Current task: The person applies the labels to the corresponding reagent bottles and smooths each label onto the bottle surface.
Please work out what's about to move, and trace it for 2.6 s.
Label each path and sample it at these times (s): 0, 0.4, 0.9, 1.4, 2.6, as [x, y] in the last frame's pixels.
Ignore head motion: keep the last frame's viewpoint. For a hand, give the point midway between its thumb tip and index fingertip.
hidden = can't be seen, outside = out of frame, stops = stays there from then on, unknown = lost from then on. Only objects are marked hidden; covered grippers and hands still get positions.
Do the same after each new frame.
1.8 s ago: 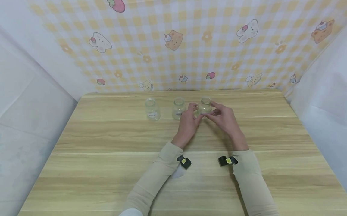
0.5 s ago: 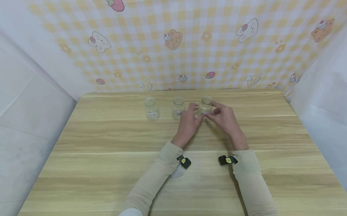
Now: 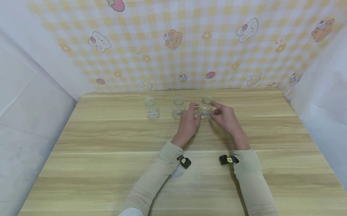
left hand: [198, 110] [201, 109] [199, 110] [198, 110] [192, 127]
right hand: [210, 108] [205, 108] [207, 108] [210, 108] [216, 132]

